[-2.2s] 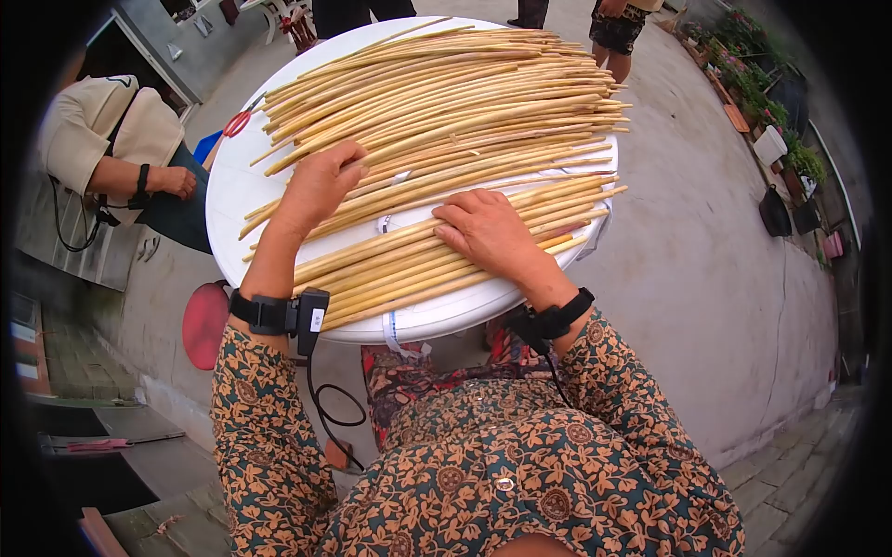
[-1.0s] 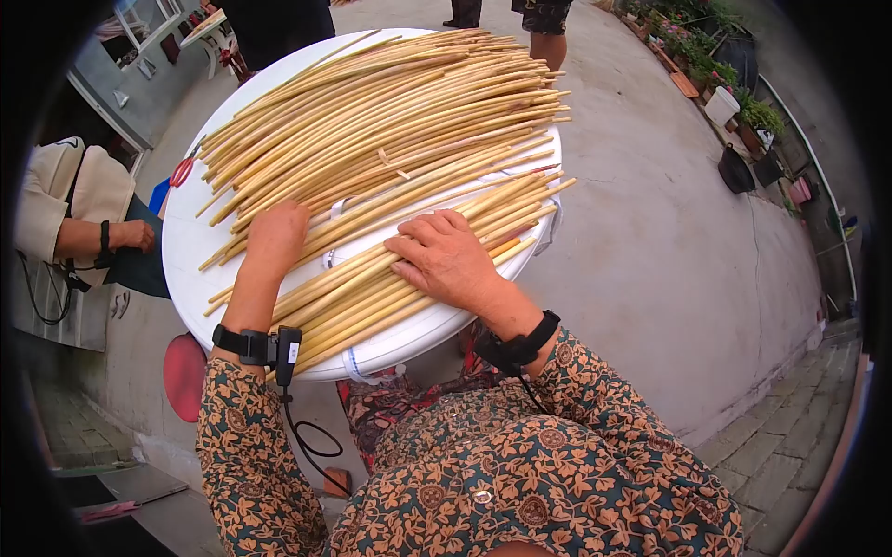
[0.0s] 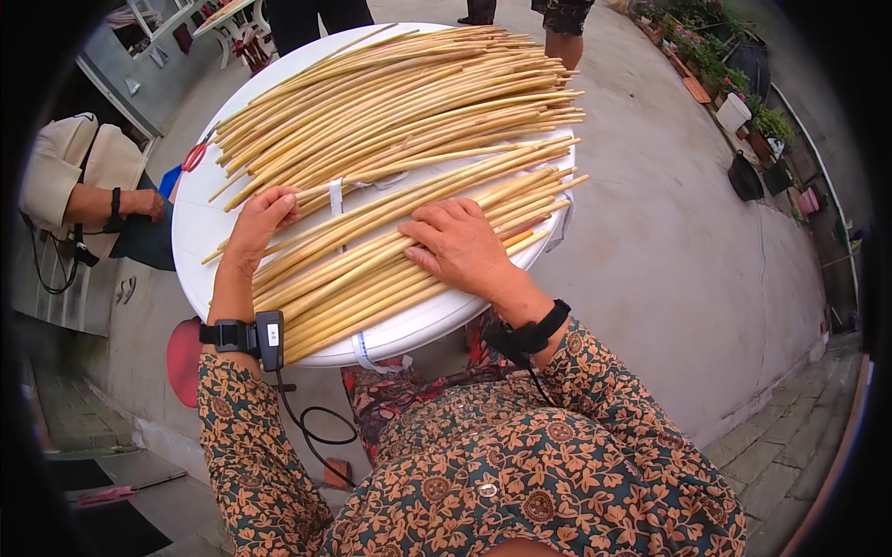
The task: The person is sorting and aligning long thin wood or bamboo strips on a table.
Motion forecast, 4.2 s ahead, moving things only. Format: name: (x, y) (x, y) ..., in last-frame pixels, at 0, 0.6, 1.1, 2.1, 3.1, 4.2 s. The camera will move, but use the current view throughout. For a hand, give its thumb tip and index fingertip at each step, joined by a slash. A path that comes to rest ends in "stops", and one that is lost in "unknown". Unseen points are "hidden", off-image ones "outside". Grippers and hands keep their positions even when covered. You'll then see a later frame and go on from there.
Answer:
white plastic tie strap: (336, 196) (338, 190) (339, 178) (231, 152) (189, 170) hidden
left hand: (291, 197)/(300, 196) (326, 194)/(319, 191) (321, 173)/(319, 179) (165, 12)/(157, 38) unknown
right hand: (410, 252)/(408, 229) (407, 251)/(404, 226) (408, 252)/(392, 206) (378, 262)/(370, 215) (380, 260)/(371, 214) unknown

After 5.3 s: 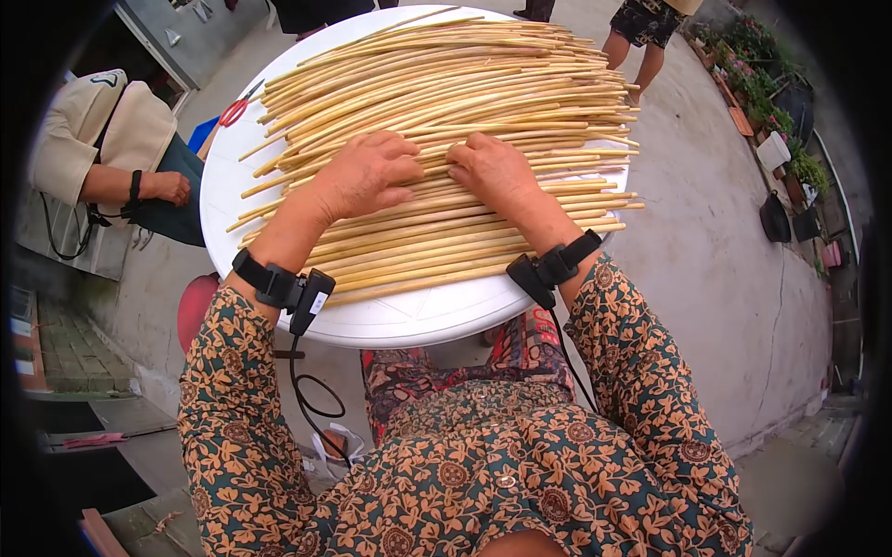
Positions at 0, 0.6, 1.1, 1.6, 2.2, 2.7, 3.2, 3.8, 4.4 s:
pile of long thin yellow stalks: (439, 153) (436, 155) (442, 125) stops
left hand: (399, 187)/(412, 169) (385, 184)/(401, 168) (400, 174)/(409, 160) (457, 1)/outside (554, 21)/outside outside outside unknown
right hand: (453, 171)/(456, 165) (441, 247)/(437, 202) (430, 238)/(430, 195) stops

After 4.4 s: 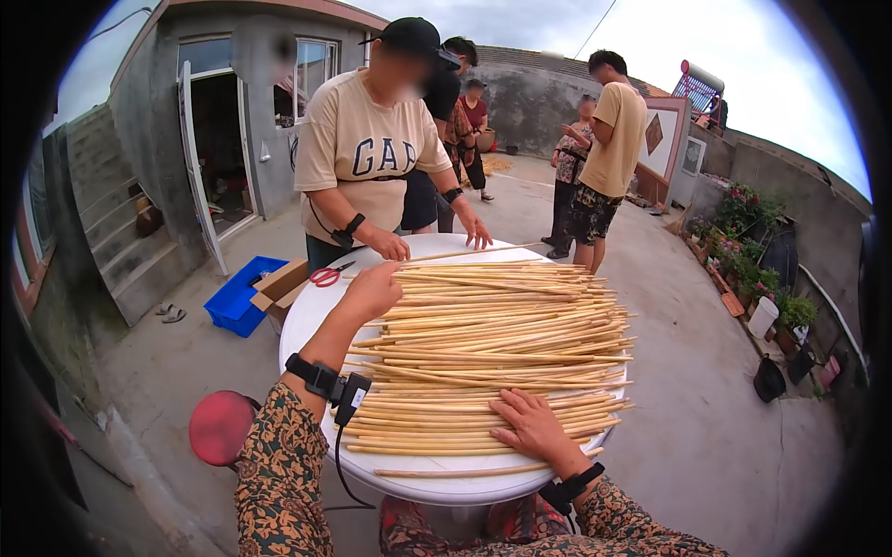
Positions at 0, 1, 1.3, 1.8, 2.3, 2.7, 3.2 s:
left hand: (395, 289)/(397, 275) (383, 243)/(386, 232) (516, 169)/(526, 141) (538, 257)/(542, 210) (503, 495)/(517, 452) (503, 486)/(510, 453) (508, 456)/(496, 419)
right hand: (493, 433)/(493, 402) (493, 431)/(493, 402) (493, 433)/(492, 402) (493, 425)/(493, 399) (495, 432)/(493, 403) (498, 428)/(494, 404) (512, 427)/(509, 402)

